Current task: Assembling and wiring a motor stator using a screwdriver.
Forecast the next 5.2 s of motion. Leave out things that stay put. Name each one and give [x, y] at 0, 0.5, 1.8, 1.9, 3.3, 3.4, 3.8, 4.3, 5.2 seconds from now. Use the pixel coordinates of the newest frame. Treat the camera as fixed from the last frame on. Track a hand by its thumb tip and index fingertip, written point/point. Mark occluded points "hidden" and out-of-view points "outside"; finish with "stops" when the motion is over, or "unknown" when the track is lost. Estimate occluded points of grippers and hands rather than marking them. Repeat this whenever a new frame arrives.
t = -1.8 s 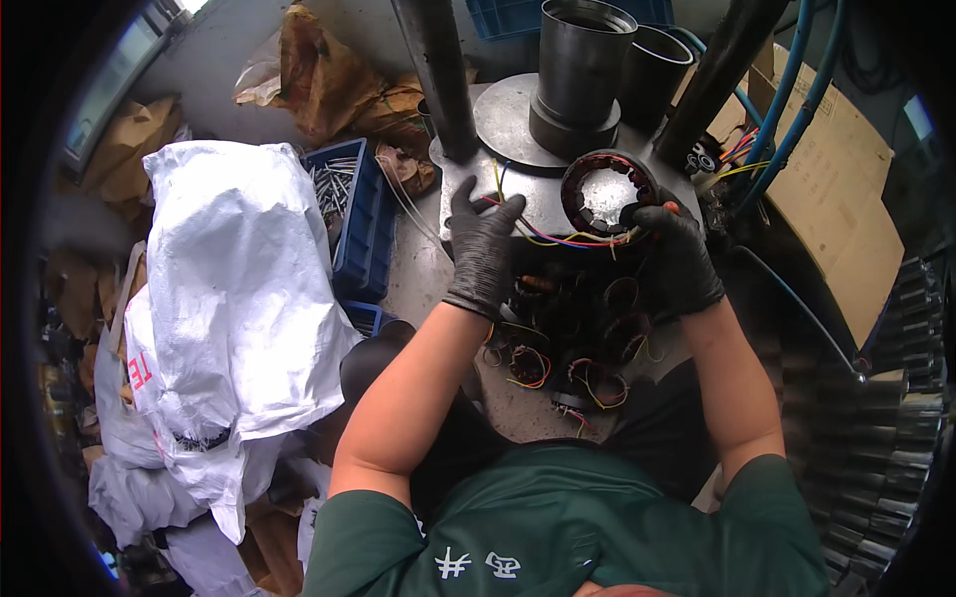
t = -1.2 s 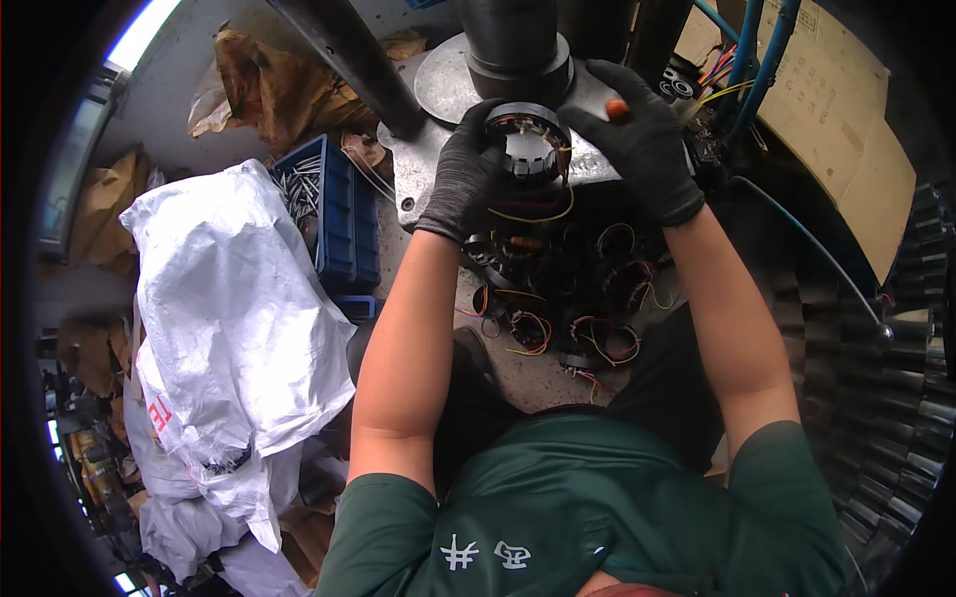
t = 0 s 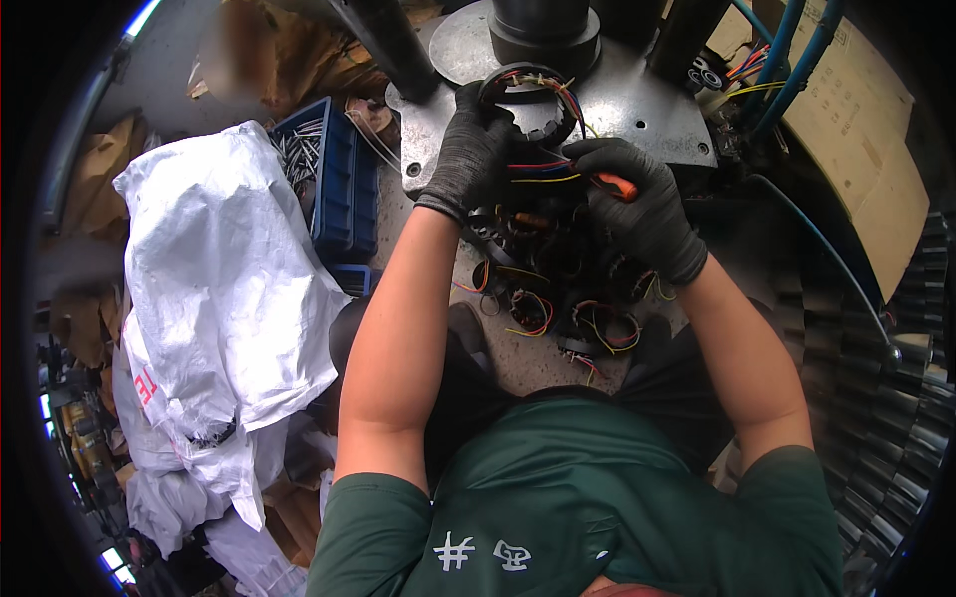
orange-handled screwdriver: [595, 178] [596, 160] [575, 193] [574, 195] [578, 215] [577, 215] [570, 205] [570, 197] [594, 178]
right hand: [590, 195]/[580, 167] [609, 180]/[590, 152] [566, 205]/[568, 177] [564, 208]/[567, 179] [559, 215]/[561, 201] [558, 214]/[561, 200] [552, 207]/[552, 193] [560, 223]/[556, 201] [589, 199]/[582, 169]

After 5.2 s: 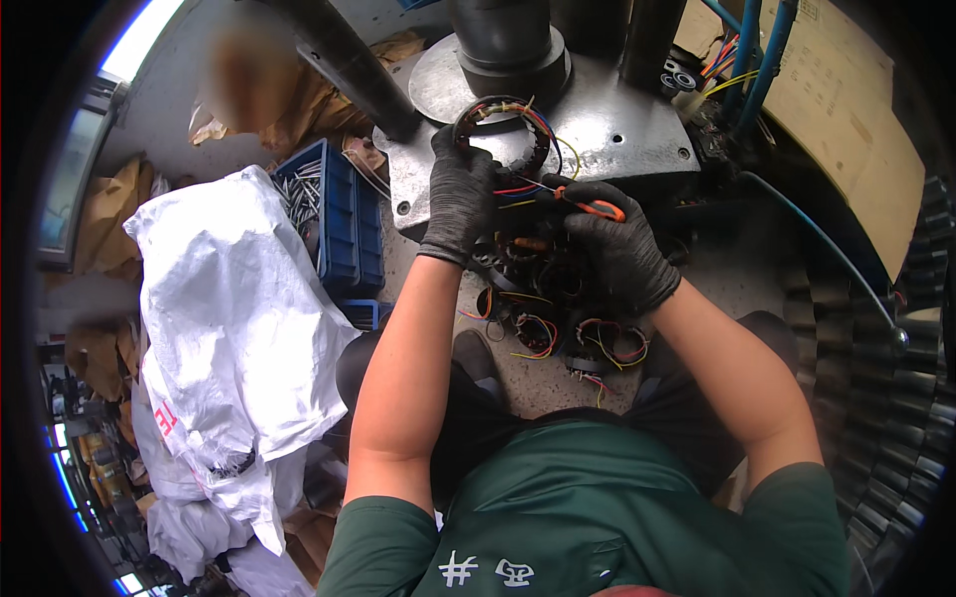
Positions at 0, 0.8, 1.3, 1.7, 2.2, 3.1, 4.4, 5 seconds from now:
orange-handled screwdriver: [572, 200] [582, 188] [579, 195] [586, 189] [585, 191] [585, 181] [576, 214] hidden
left hand: [481, 157]/[466, 132] [485, 157]/[468, 131] [483, 150]/[472, 128] [486, 152]/[469, 120] [489, 150]/[472, 119] [489, 152]/[471, 120] [483, 154]/[471, 119] [470, 127]/[478, 124]
right hand: [568, 222]/[560, 193] [574, 205]/[571, 182] [574, 211]/[571, 183] [592, 208]/[578, 181] [589, 214]/[575, 182] [587, 204]/[574, 176] [574, 223]/[562, 200] [584, 205]/[572, 185]

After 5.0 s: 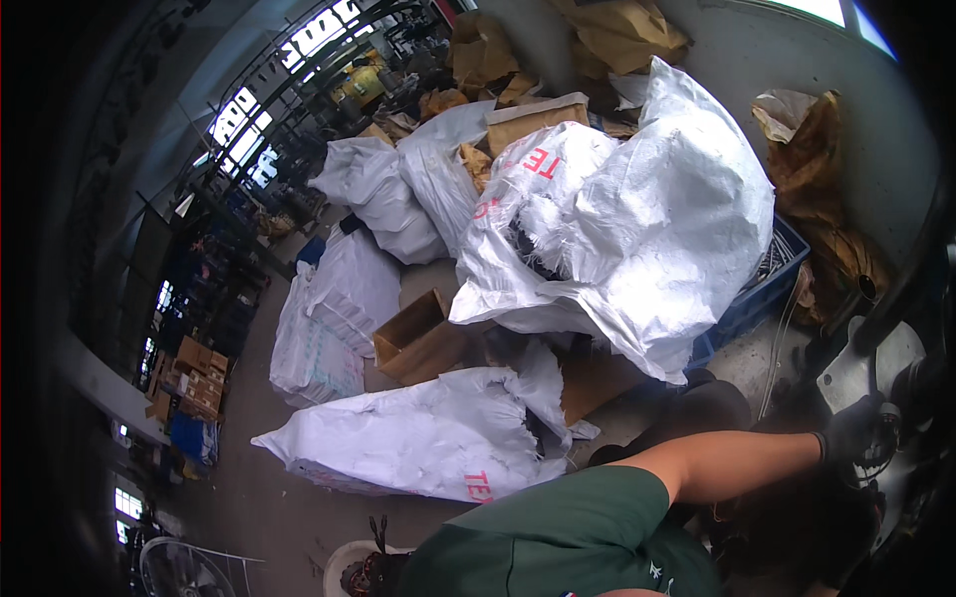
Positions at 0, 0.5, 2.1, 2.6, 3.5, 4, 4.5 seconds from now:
motor stator with colored wires: [877, 442] [849, 381] [827, 327] [840, 352] [856, 416] [863, 432] [865, 443]
orange-handled screwdriver: hidden hidden hidden hidden [884, 522] [863, 538] [857, 525]
left hand: [885, 408]/[886, 411] [844, 332]/[849, 330] [822, 324]/[830, 314] [837, 345]/[844, 335] [849, 418]/[856, 404] [852, 436]/[865, 417] [853, 444]/[868, 421]
right hand: [856, 506]/[863, 492] [833, 463]/[844, 449] [836, 486]/[840, 474] [841, 487]/[849, 473] [879, 528]/[885, 515] [852, 546]/[867, 536] [848, 532]/[863, 523]

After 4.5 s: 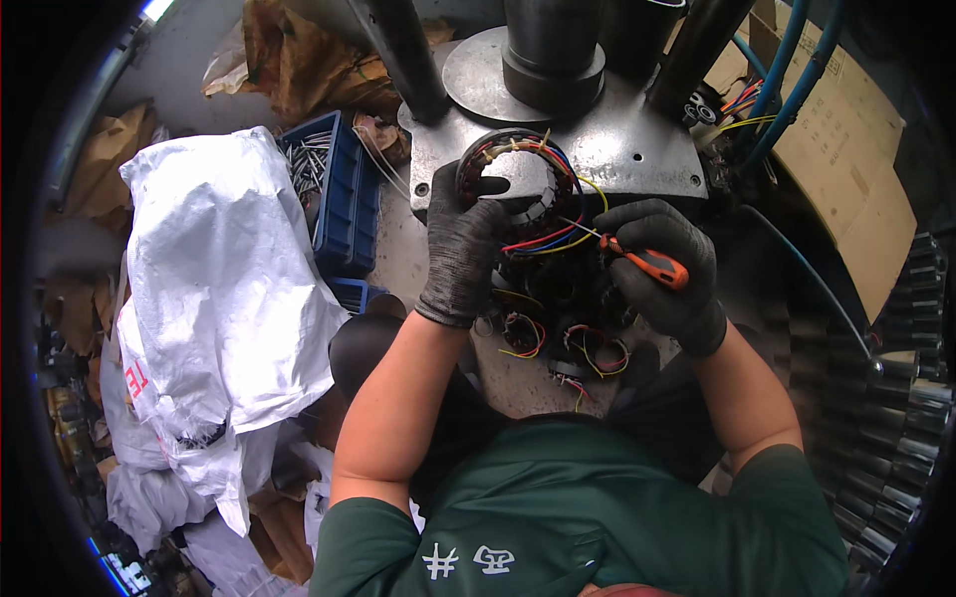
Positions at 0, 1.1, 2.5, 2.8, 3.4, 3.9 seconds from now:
motor stator with colored wires: [515, 181] [527, 190] [532, 188] [530, 184] [543, 197] [542, 190]
orange-handled screwdriver: [621, 249] [639, 245] [612, 274] [609, 280] [623, 293] [607, 288]
left hand: [501, 204]/[491, 163] [516, 205]/[506, 167] [518, 212]/[500, 165] [521, 207]/[498, 164] [533, 211]/[513, 173] [520, 215]/[501, 170]
right hand: [621, 264]/[623, 241] [634, 264]/[635, 237] [606, 288]/[597, 271] [604, 289]/[597, 275] [613, 294]/[610, 282] [598, 298]/[603, 280]

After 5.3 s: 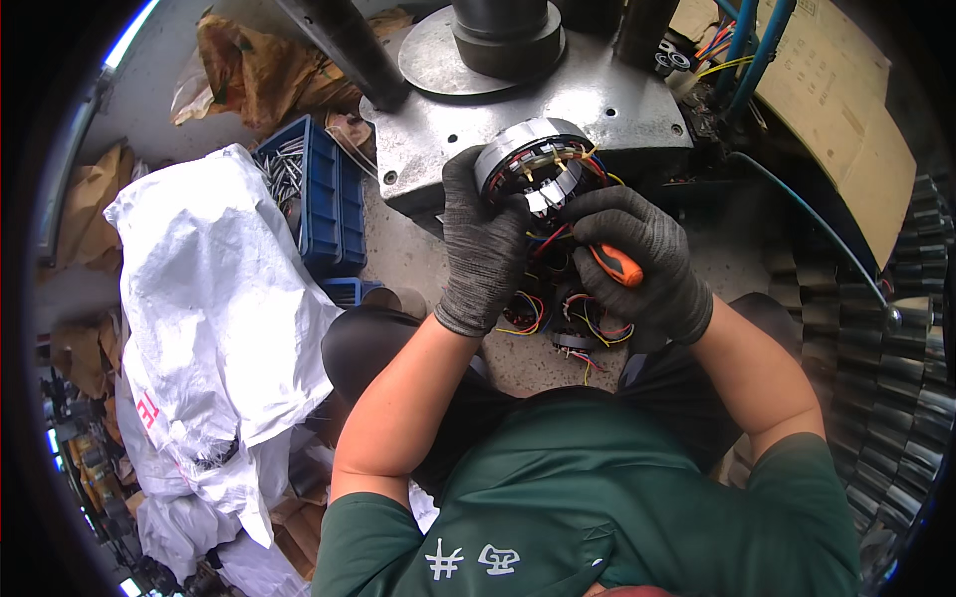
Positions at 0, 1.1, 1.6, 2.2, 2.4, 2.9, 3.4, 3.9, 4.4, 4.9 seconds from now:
motor stator with colored wires: [538, 176] [548, 178] [549, 181] [535, 178] [532, 186] [568, 197] [604, 200] [581, 183] [546, 113] [537, 117]
orange-handled screwdriver: [593, 248] [607, 243] [596, 253] [653, 233] [712, 207] [670, 172] [704, 162] [695, 187] [608, 91] [649, 129]
left hand: [519, 202]/[490, 151] [533, 204]/[500, 152] [526, 203]/[503, 153] [520, 201]/[493, 157] [518, 205]/[508, 156] [553, 216]/[539, 156] [596, 287]/[534, 145] [578, 243]/[508, 140] [537, 147]/[509, 91] [528, 155]/[496, 100]
right hand: [584, 253]/[584, 236] [592, 248]/[596, 230] [582, 259]/[582, 240] [636, 234]/[637, 227] [712, 176]/[698, 144] [629, 185]/[612, 150] [680, 172]/[650, 133] [663, 208]/[654, 138] [594, 106]/[591, 75] [633, 131]/[631, 107]

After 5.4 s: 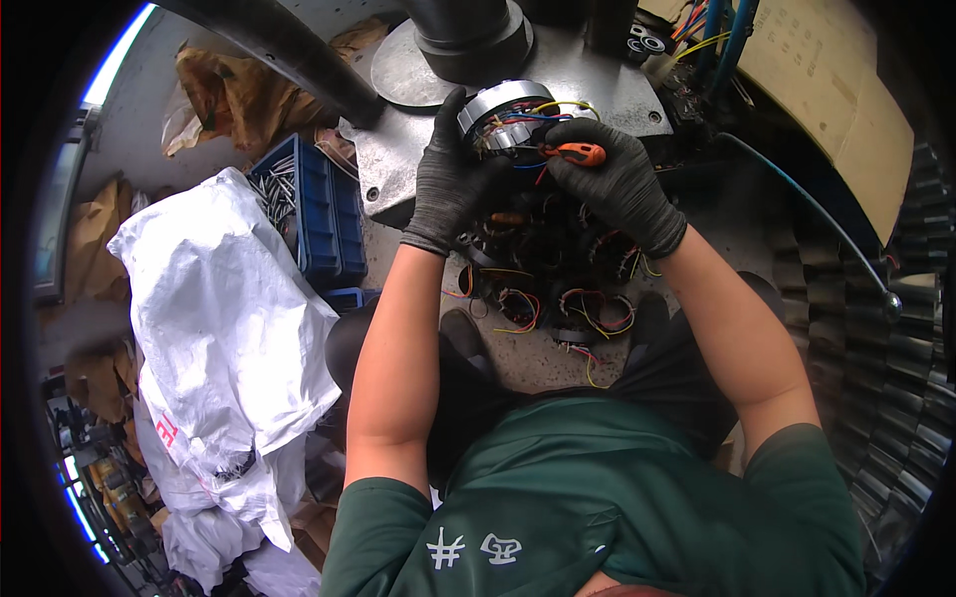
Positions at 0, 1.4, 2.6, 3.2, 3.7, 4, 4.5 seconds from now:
motor stator with colored wires: [508, 121] [545, 99] [492, 112] [481, 109] stops
left hand: [504, 163]/[460, 92] [530, 118]/[495, 96] [483, 157]/[409, 120] [490, 162]/[419, 122] [278, 209]/[272, 205] [237, 380]/[211, 371] [265, 448]/[244, 447]
right hand: [550, 170]/[549, 142] [592, 136]/[576, 124] [565, 128]/[560, 111] [534, 153]/[524, 139] [533, 149]/[530, 136] [544, 150]/[543, 144] [549, 176]/[550, 176]

